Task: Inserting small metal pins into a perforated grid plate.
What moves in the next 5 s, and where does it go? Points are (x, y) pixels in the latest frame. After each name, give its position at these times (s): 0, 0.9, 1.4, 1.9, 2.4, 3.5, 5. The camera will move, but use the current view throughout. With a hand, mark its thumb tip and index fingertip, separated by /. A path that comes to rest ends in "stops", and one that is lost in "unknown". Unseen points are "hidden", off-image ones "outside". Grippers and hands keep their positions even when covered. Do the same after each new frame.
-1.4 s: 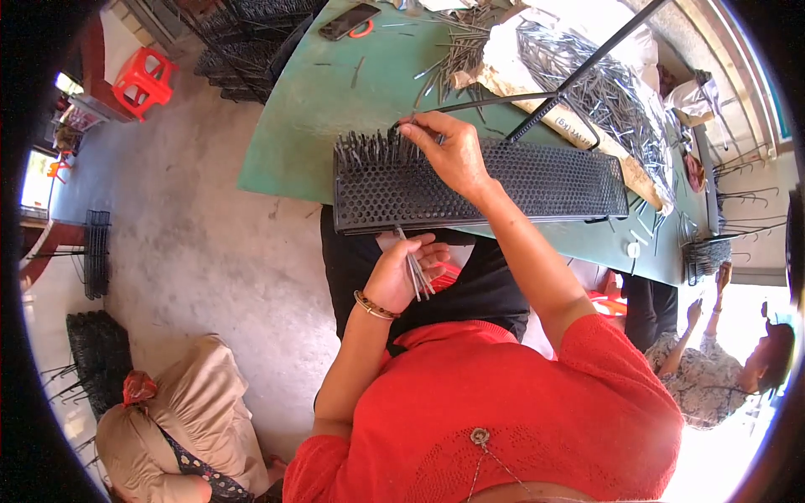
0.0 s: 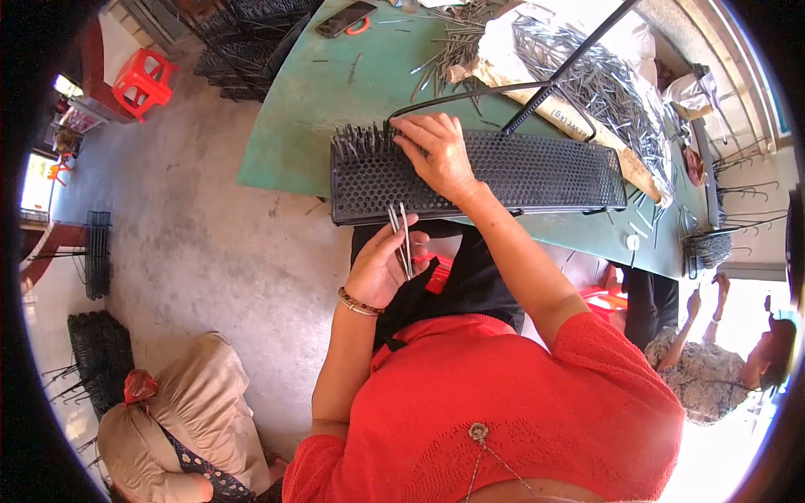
small bunch of metal pins: (401, 239) (370, 230) (337, 208) (349, 136) (347, 133) (346, 136) (341, 134)
left hand: (399, 235)/(413, 220) (373, 227)/(388, 218) (336, 210)/(353, 204) (337, 210)/(358, 202) (337, 226)/(347, 216) (339, 230)/(346, 220) (331, 235)/(337, 224)
right hand: (404, 140)/(399, 117) (363, 206)/(365, 206) (373, 243)/(346, 236) (361, 141)/(363, 134) (352, 134)/(354, 123) (355, 138)/(354, 128) (346, 140)/(345, 128)

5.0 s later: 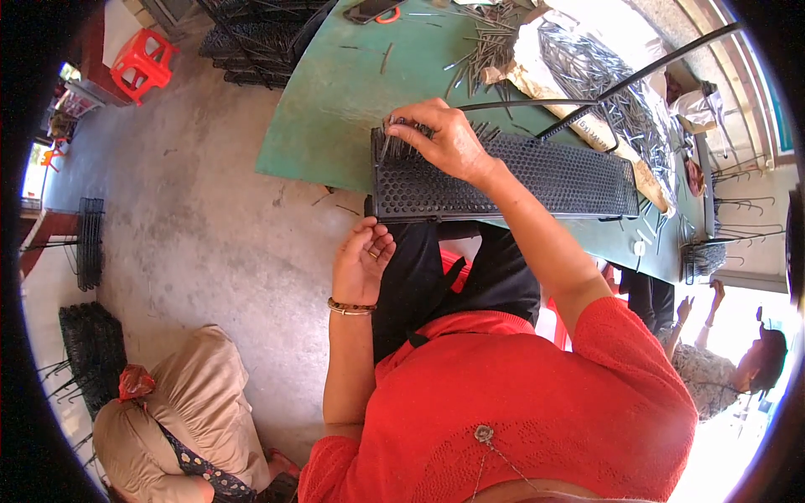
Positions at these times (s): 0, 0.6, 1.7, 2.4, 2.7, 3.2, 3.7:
left hand: (366, 232)/(371, 221) (366, 232)/(371, 223) (370, 175)/(369, 161) (372, 166)/(370, 155) (376, 161)/(370, 143) (399, 165)/(364, 134) (353, 78)/(340, 70)
right hand: (396, 135)/(394, 122) (398, 133)/(395, 114) (406, 161)/(387, 135) (404, 158)/(389, 133) (413, 156)/(402, 134) (594, 211)/(598, 199) (634, 153)/(633, 142)

